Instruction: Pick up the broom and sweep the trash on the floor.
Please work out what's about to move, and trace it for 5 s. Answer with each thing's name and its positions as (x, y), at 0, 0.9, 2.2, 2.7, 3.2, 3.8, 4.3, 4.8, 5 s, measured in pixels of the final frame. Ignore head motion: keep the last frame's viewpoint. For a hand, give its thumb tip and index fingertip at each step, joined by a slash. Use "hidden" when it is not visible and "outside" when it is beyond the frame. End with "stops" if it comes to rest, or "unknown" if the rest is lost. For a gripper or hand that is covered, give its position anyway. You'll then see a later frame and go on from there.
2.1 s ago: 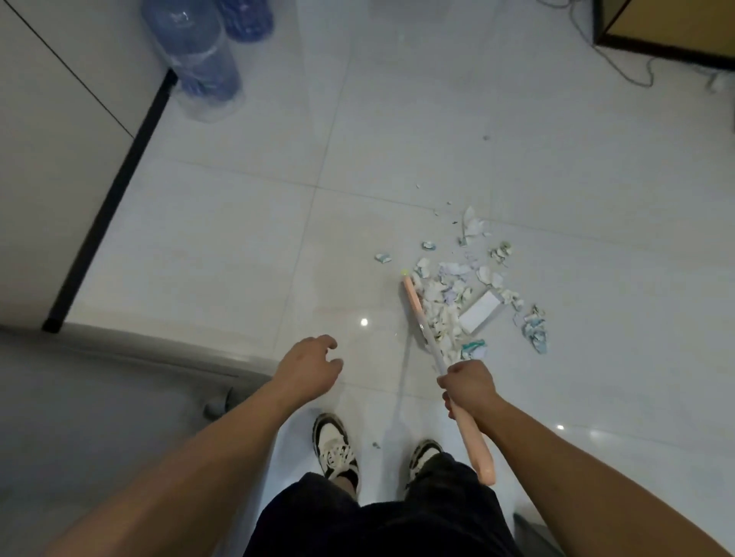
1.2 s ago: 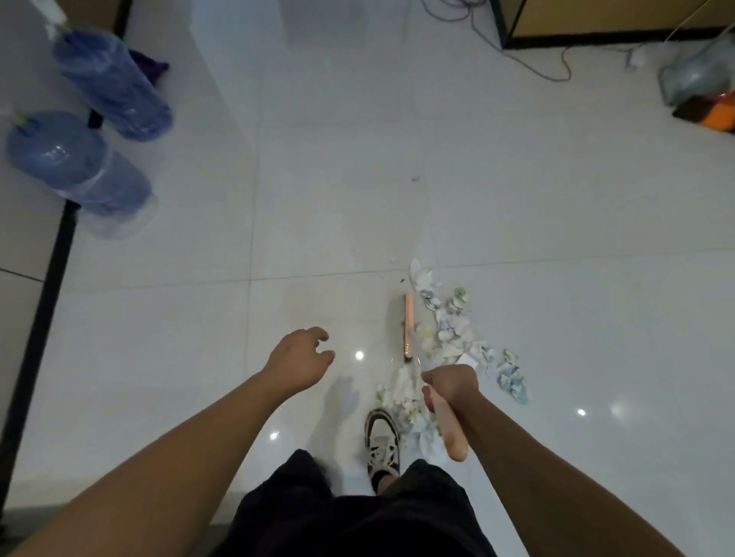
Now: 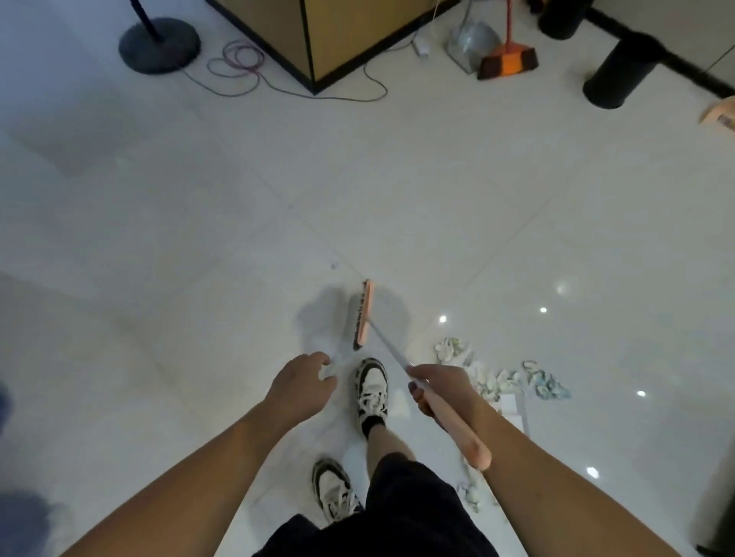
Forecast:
peach broom with grey pole: (399, 357) (448, 262) (328, 290) (501, 365) (562, 311) (573, 296) (437, 220) (482, 241) (546, 276)
pile of crumpled paper scraps and packaging: (496, 396) (496, 396) (496, 396) (522, 410) (607, 372) (558, 376) (512, 394) (512, 394) (549, 392)
left hand: (336, 373)/(327, 357) (384, 238)/(379, 233) (251, 261)/(255, 255) (437, 277)/(438, 271) (551, 266)/(554, 265) (571, 239)/(574, 249) (466, 198)/(471, 219) (528, 240)/(531, 261) (574, 269)/(574, 289)
right hand: (405, 373)/(409, 381) (444, 280)/(442, 277) (329, 314)/(324, 316) (490, 387)/(483, 385) (554, 328)/(550, 329) (555, 295)/(553, 296) (423, 199)/(422, 202) (476, 228)/(478, 225) (534, 263)/(534, 260)

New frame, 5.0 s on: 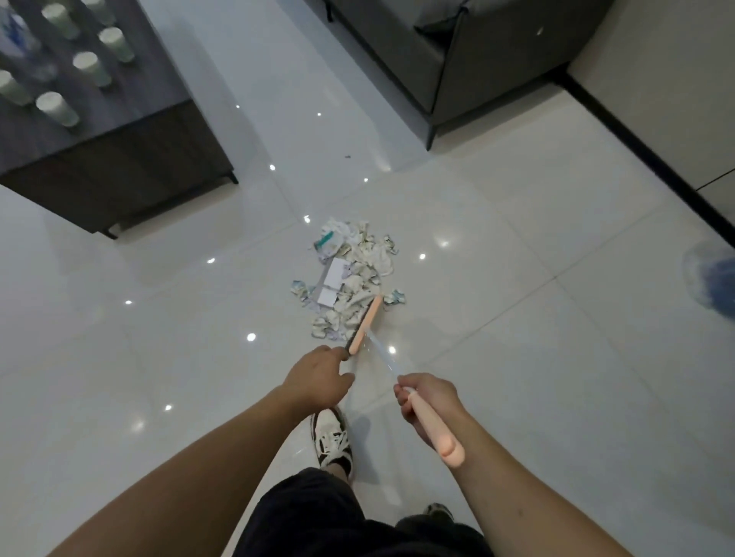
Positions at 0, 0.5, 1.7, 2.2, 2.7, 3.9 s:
peach broom with grey pole: (390, 368) (417, 217) (408, 148) (426, 179) (408, 230) (120, 516)
pile of crumpled paper scraps and packaging: (349, 281) (349, 209) (360, 187) (384, 233) (354, 292) (354, 292)
left hand: (353, 369)/(347, 351) (361, 217)/(355, 211) (387, 174)/(374, 185) (389, 227)/(371, 235) (380, 298)/(352, 316) outside
right hand: (398, 387)/(398, 390) (419, 221)/(416, 225) (431, 147)/(421, 147) (454, 177)/(441, 176) (415, 226)/(417, 226) (153, 490)/(166, 494)

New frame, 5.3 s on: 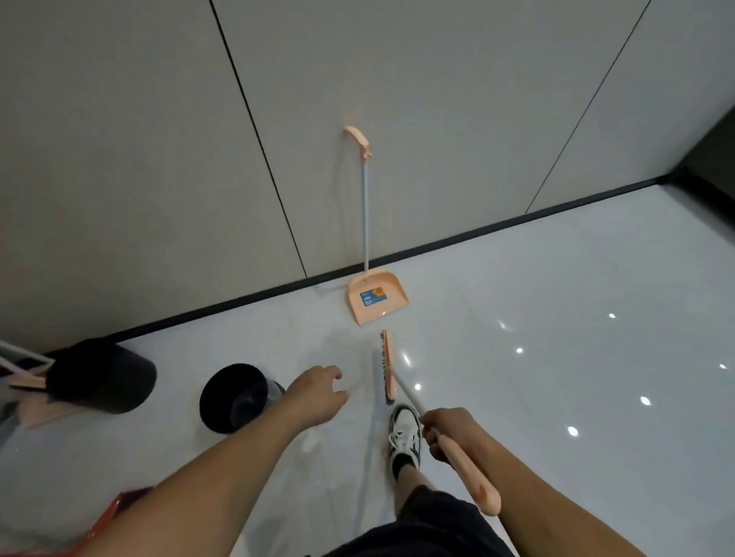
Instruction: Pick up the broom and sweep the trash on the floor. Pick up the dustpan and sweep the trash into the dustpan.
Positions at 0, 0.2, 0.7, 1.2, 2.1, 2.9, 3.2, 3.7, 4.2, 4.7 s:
peach broom with grey pole: (415, 402) (412, 332) (401, 229) (397, 227) (503, 422) outside outside outside hidden hidden
peach long-handled dustpan with blue label: (376, 293) (376, 293) (376, 293) (372, 291) (469, 400) outside outside outside outside outside
left hand: (348, 389)/(339, 372) (352, 301)/(343, 290) (359, 145)/(364, 133) (371, 151)/(374, 151) (544, 348)/(551, 336) outside outside unknown
right hand: (424, 428)/(421, 435) (418, 352)/(417, 357) (403, 239)/(399, 242) (393, 236)/(390, 237) (485, 424)/(484, 421) outside outside outside unknown

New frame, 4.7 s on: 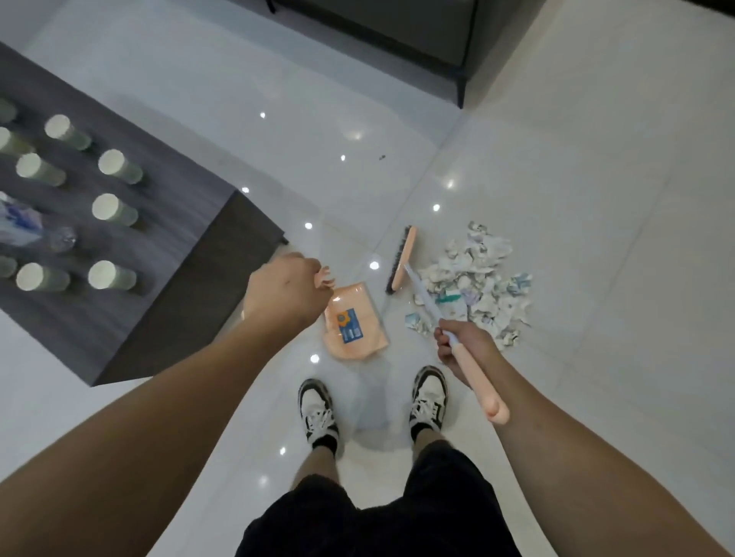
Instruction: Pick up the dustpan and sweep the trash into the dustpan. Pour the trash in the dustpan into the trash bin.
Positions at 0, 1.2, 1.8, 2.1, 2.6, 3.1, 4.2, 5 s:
peach broom with grey pole: (431, 308) (583, 373) (479, 385) (475, 376) (476, 393) (416, 499) outside outside
peach long-handled dustpan with blue label: (351, 323) (430, 314) (430, 323) (423, 326) (413, 324) (395, 361) outside hidden
pile of crumpled paper scraps and packaging: (473, 289) (473, 289) (468, 295) (458, 302) (418, 329) (370, 395) outside hidden
left hand: (321, 283)/(309, 292) (424, 274)/(408, 282) (435, 280)/(415, 288) (417, 283)/(399, 291) (382, 265)/(365, 273) (362, 326)/(340, 327) outside unknown
right hand: (437, 326)/(437, 330) (567, 397)/(570, 400) (487, 430)/(497, 428) (486, 426)/(493, 426) (486, 435)/(488, 437) (401, 549)/(405, 556) outside outside

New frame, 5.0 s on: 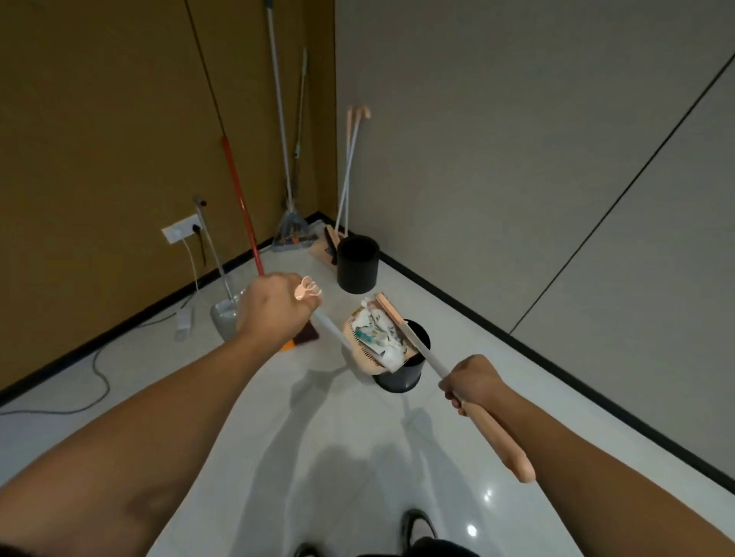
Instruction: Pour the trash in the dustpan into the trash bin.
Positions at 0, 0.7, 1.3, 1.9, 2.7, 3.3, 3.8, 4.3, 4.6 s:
peach broom with grey pole: (434, 363) (478, 353) (470, 362) (479, 387) (474, 387) (480, 404) (471, 384) (471, 375) (474, 376)
peach long-handled dustpan with blue label: (376, 339) (425, 308) (416, 303) (407, 306) (397, 314) (395, 316) (403, 309) (413, 300) (414, 303)
pile of crumpled paper scraps and packaging: (380, 335) (418, 312) (407, 308) (399, 314) (396, 324) (390, 324) (395, 319) (402, 317) (401, 328)
left hand: (316, 293)/(302, 302) (400, 275)/(390, 274) (399, 274)/(391, 268) (397, 275)/(390, 273) (390, 288)/(384, 282) (387, 291)/(380, 285) (389, 288)/(382, 285) (397, 291)/(389, 285) (404, 294)/(398, 288)
right hand: (445, 390)/(448, 391) (481, 373)/(483, 380) (473, 377)/(476, 385) (486, 406)/(492, 410) (481, 416)/(484, 420) (490, 436)/(493, 438) (477, 406)/(478, 412) (474, 391)/(473, 398) (477, 392)/(477, 400)

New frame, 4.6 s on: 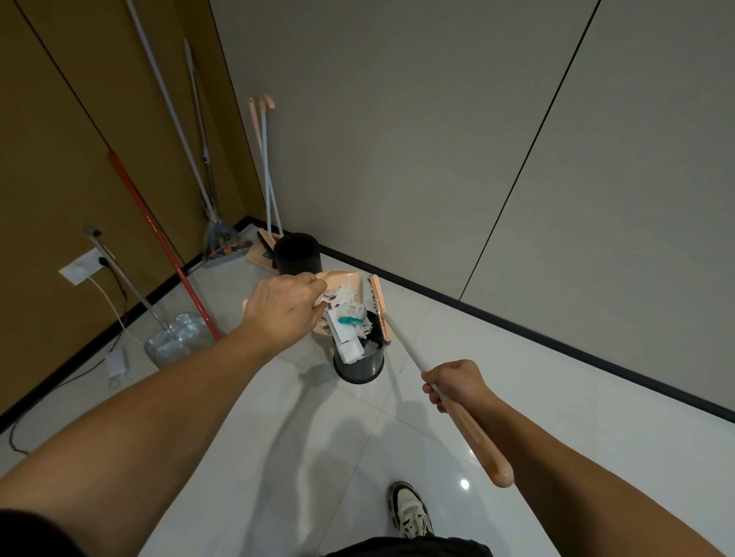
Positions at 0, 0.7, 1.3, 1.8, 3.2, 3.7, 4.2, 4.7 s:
peach broom with grey pole: (418, 362) (414, 356) (411, 357) (409, 358) (420, 345) (436, 308) (413, 288) (381, 252)
peach long-handled dustpan with blue label: (340, 304) (336, 294) (321, 284) (330, 298) (353, 282) (357, 246) (309, 255) (293, 237)
pile of crumpled paper scraps and packaging: (348, 324) (347, 323) (351, 335) (359, 346) stops
left hand: (326, 297)/(320, 291) (315, 295)/(304, 292) (307, 289)/(296, 286) (315, 308)/(306, 305) (316, 284)/(324, 281) (318, 245)/(320, 243) (286, 240)/(281, 239) (281, 226)/(275, 229)
right hand: (424, 377)/(425, 386) (420, 374)/(422, 383) (416, 373)/(420, 381) (414, 371)/(417, 380) (426, 360)/(427, 368) (439, 319)/(442, 326) (416, 302)/(420, 306) (386, 262)/(389, 264)

